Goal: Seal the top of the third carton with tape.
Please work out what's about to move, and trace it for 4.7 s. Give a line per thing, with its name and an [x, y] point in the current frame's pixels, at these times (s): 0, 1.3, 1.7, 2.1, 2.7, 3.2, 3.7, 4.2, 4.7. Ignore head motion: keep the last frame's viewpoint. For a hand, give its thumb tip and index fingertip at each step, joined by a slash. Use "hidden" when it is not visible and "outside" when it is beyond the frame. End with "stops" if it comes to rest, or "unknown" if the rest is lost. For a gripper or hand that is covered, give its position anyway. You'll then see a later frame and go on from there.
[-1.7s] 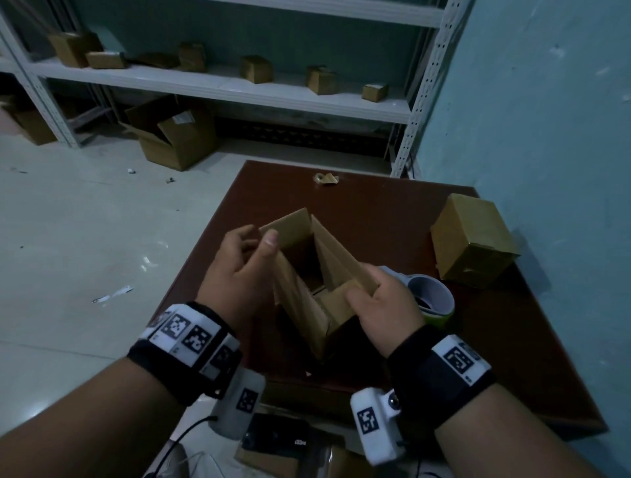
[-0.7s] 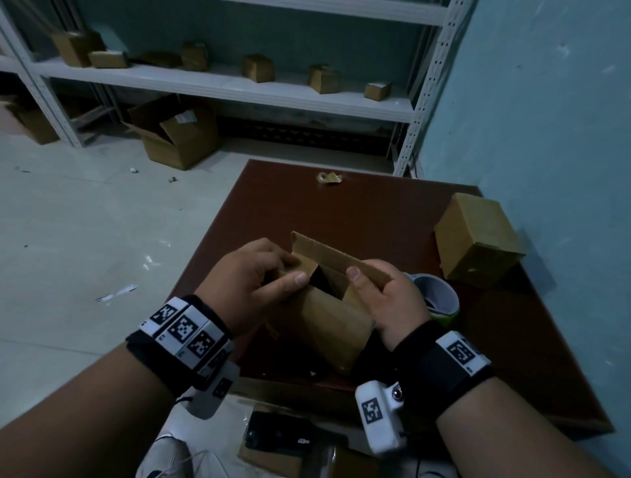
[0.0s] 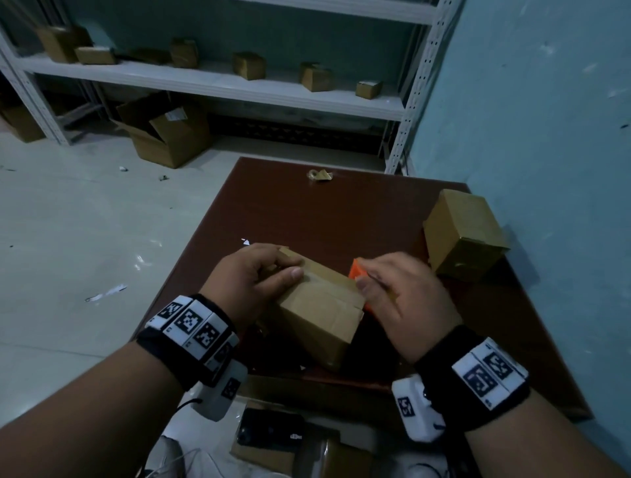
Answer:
small brown cardboard carton: [315, 306] [312, 315] [315, 329] [312, 325] [316, 319] [326, 316] [342, 307] [342, 299] [339, 285]
orange tape dispenser with tape roll: [361, 274] [338, 273] [317, 271] [311, 269] [316, 269] [327, 265] [384, 271] [505, 281] [484, 243]
left hand: [297, 272]/[301, 266] [284, 245]/[293, 261] [280, 269]/[276, 282] [280, 288]/[273, 289] [316, 330]/[308, 276] [327, 324]/[319, 277] [334, 325]/[331, 265] [332, 321]/[320, 277] [323, 307]/[300, 230]
right hand: [362, 274]/[358, 256] [340, 230]/[335, 251] [324, 229]/[319, 233] [321, 230]/[313, 235] [331, 231]/[323, 234] [341, 229]/[332, 231] [394, 232]/[385, 234] [532, 251]/[515, 249] [528, 212]/[500, 201]

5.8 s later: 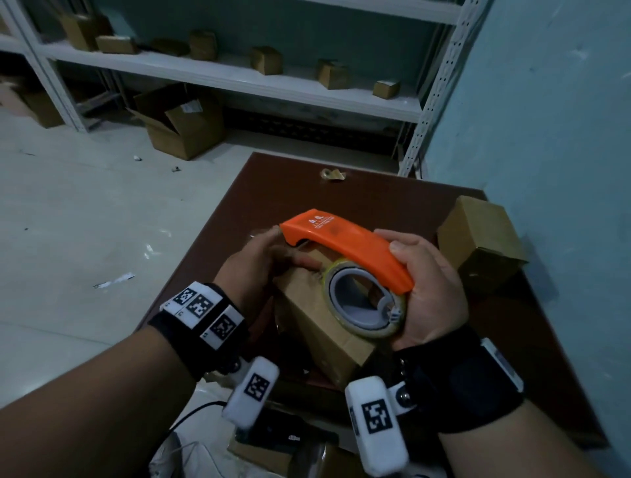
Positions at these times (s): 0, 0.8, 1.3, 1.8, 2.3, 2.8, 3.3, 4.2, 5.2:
small brown cardboard carton: [320, 320] [316, 317] [317, 317] [324, 320] [330, 325] [329, 319] [328, 320] [335, 319] [360, 313]
orange tape dispenser with tape roll: [353, 268] [350, 270] [349, 272] [352, 269] [373, 289] [420, 330] [411, 356] [451, 357] [471, 358]
left hand: [299, 234]/[313, 245] [283, 261]/[276, 257] [298, 264]/[296, 267] [319, 294]/[319, 267] [317, 293]/[316, 264] [319, 293]/[315, 265] [314, 303]/[321, 274] [316, 256]/[319, 255] [413, 382]/[405, 282]
right hand: [389, 243]/[375, 238] [385, 245]/[374, 241] [385, 254]/[373, 244] [388, 249]/[375, 243] [402, 265]/[399, 260] [451, 306]/[447, 298] [420, 356]/[412, 316] [464, 354]/[452, 323] [470, 343]/[470, 332]

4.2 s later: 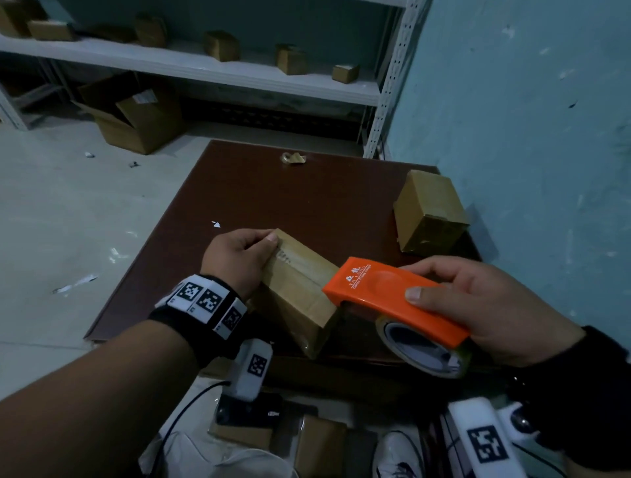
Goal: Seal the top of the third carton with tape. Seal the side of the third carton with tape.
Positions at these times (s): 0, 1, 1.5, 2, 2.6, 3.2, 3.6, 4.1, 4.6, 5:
small brown cardboard carton: [296, 291] [319, 279] [319, 278] [317, 276] [301, 269] [298, 269] [306, 280] [308, 269] stops
orange tape dispenser with tape roll: [399, 310] [418, 311] [444, 306] [415, 262] [387, 271] [382, 270] [414, 286] stops
left hand: [273, 232]/[276, 231] [362, 333]/[357, 249] [346, 328]/[354, 241] [355, 323]/[353, 238] [359, 269]/[348, 259] [365, 295]/[345, 236] [293, 207]/[266, 195] [286, 236]/[290, 242] [293, 230]/[283, 226] [257, 198]/[278, 242]
right hand: [400, 300]/[393, 277] [409, 293]/[411, 285] [439, 291]/[434, 285] [410, 249]/[419, 245] [383, 285]/[397, 264] [386, 256]/[379, 251] [354, 248]/[366, 242] [343, 248]/[355, 235] [334, 240]/[350, 234] [351, 248]/[350, 252]

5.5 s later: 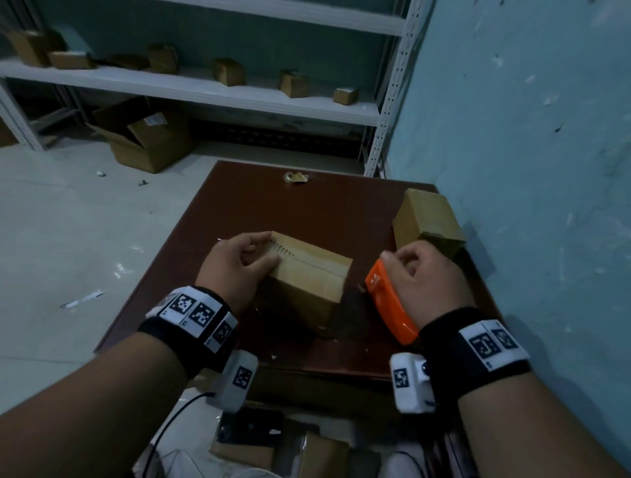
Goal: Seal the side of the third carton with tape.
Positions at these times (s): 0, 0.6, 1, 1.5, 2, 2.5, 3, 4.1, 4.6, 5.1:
small brown cardboard carton: [304, 279] [307, 259] [307, 259] [305, 260] [305, 260] [305, 260] [302, 254] [297, 243] [296, 248] [299, 251]
orange tape dispenser with tape roll: [392, 301] [388, 283] [376, 280] [360, 283] [382, 284] [384, 280] [371, 271] [362, 266] [353, 285] [361, 285]
left hand: [276, 253]/[272, 231] [322, 303]/[316, 250] [314, 260]/[321, 229] [308, 266]/[307, 270] [287, 275]/[284, 279] [281, 285]/[279, 284] [282, 268]/[279, 268] [291, 274]/[294, 259] [294, 281]/[302, 256] [295, 286]/[312, 262]
right hand: [385, 252]/[395, 257] [390, 308]/[399, 260] [378, 314]/[371, 248] [363, 312]/[360, 243] [381, 290]/[383, 248] [380, 288]/[386, 248] [360, 285]/[382, 259] [350, 277]/[369, 238] [344, 289]/[359, 257] [353, 293]/[364, 254]

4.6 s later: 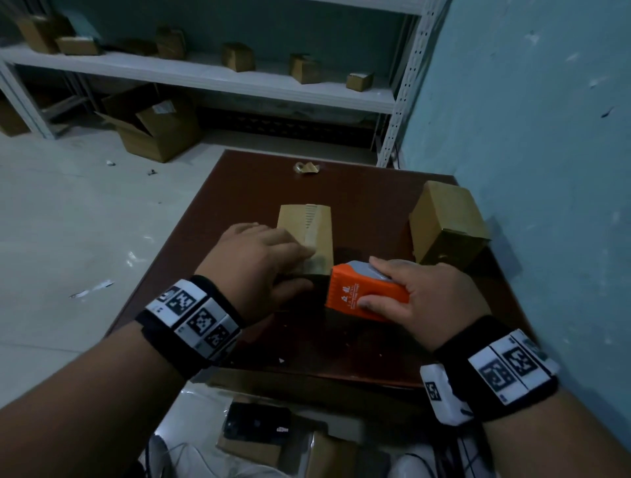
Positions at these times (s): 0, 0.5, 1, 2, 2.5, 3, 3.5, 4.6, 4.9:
small brown cardboard carton: [307, 248] [310, 251] [309, 253] [309, 261] [310, 262] [310, 262] [307, 264] [304, 267] [304, 269]
orange tape dispenser with tape roll: [369, 289] [384, 291] [397, 290] [378, 285] [414, 296] stops
left hand: [303, 282]/[313, 254] [305, 287]/[324, 261] [306, 288]/[322, 264] [300, 307]/[321, 267] [304, 306]/[323, 268] [304, 307]/[323, 268] [302, 313]/[308, 262] [271, 291]/[267, 276] [271, 297]/[258, 286]
right hand: [359, 294]/[374, 256] [368, 298]/[380, 254] [379, 295]/[394, 251] [369, 282]/[385, 261] [344, 287]/[344, 290] [341, 291]/[338, 277] [335, 296]/[328, 257] [334, 283]/[329, 264] [336, 282]/[332, 262]

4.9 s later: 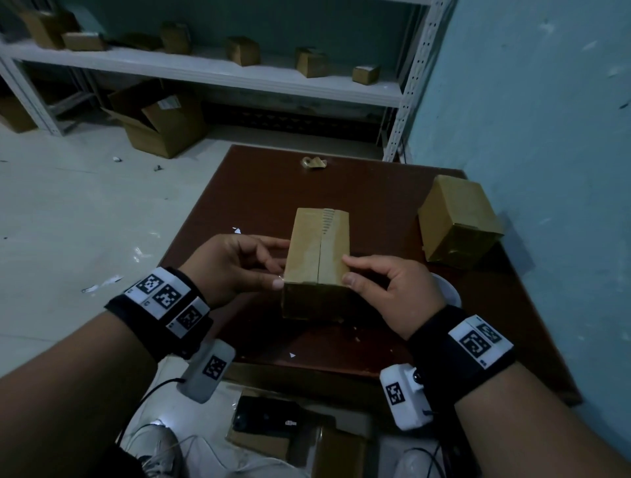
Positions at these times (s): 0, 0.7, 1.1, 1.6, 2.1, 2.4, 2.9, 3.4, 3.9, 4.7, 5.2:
small brown cardboard carton: [317, 262] [319, 261] [314, 267] [307, 266] [311, 249] [312, 251] [309, 238] [309, 238] [309, 238] [302, 242] [300, 234]
orange tape dispenser with tape roll: [442, 290] [442, 290] [442, 290] [397, 290] [400, 282] [427, 254] [378, 280] [362, 279] [392, 275] [367, 261] [358, 254]
left hand: [283, 291]/[270, 280] [298, 279]/[283, 295] [306, 260]/[294, 243] [277, 263]/[304, 243] [305, 269]/[314, 242] [310, 265]/[311, 235] [323, 257]/[331, 259] [307, 253]/[306, 259] [285, 271]/[275, 272] [287, 253]/[269, 250] [288, 250]/[281, 242]
right hand: [348, 276]/[343, 256] [346, 277]/[341, 257] [324, 286]/[314, 285] [378, 290]/[404, 264] [387, 291]/[390, 249] [420, 272]/[429, 222] [383, 308]/[379, 248] [373, 302]/[369, 243] [395, 290]/[399, 245] [367, 277]/[386, 241] [360, 273]/[379, 240]

